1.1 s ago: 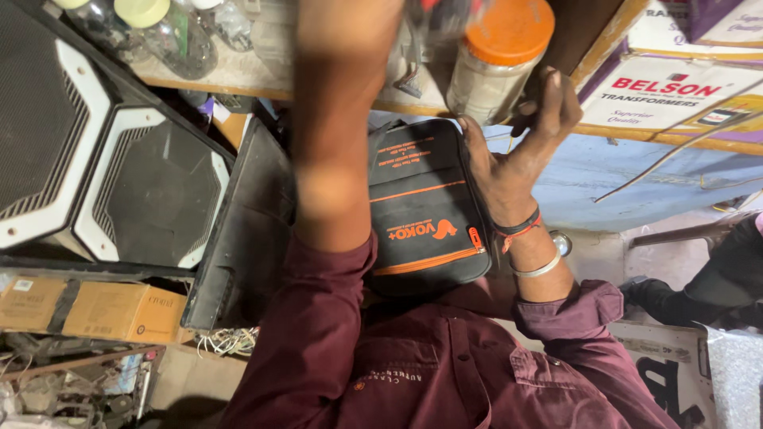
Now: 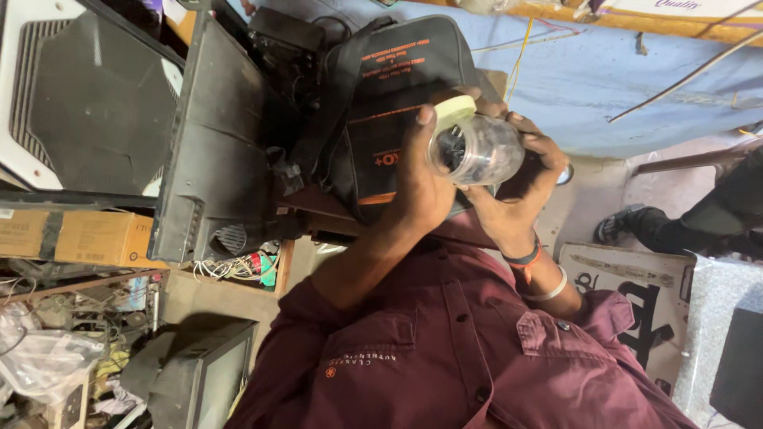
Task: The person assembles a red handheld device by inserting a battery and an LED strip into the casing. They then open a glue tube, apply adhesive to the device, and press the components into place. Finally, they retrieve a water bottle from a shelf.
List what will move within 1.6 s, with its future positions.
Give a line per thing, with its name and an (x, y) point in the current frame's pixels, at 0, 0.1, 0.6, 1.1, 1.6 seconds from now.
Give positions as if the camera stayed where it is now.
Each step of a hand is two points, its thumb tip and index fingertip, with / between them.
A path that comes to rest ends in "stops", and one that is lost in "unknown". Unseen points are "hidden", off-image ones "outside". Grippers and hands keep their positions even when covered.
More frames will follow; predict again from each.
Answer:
clear plastic jar of small parts: (479, 150) (474, 156) (499, 170) (480, 157) (466, 149)
pale yellow jar lid: (451, 113) (450, 119) (473, 117) (440, 103) (425, 97)
left hand: (426, 111)/(471, 94) (419, 122)/(466, 106) (465, 123)/(487, 108) (431, 108)/(457, 97) (422, 99)/(442, 86)
right hand: (457, 186)/(528, 143) (458, 187)/(522, 140) (468, 162)/(527, 134) (469, 175)/(497, 136) (449, 207)/(481, 144)

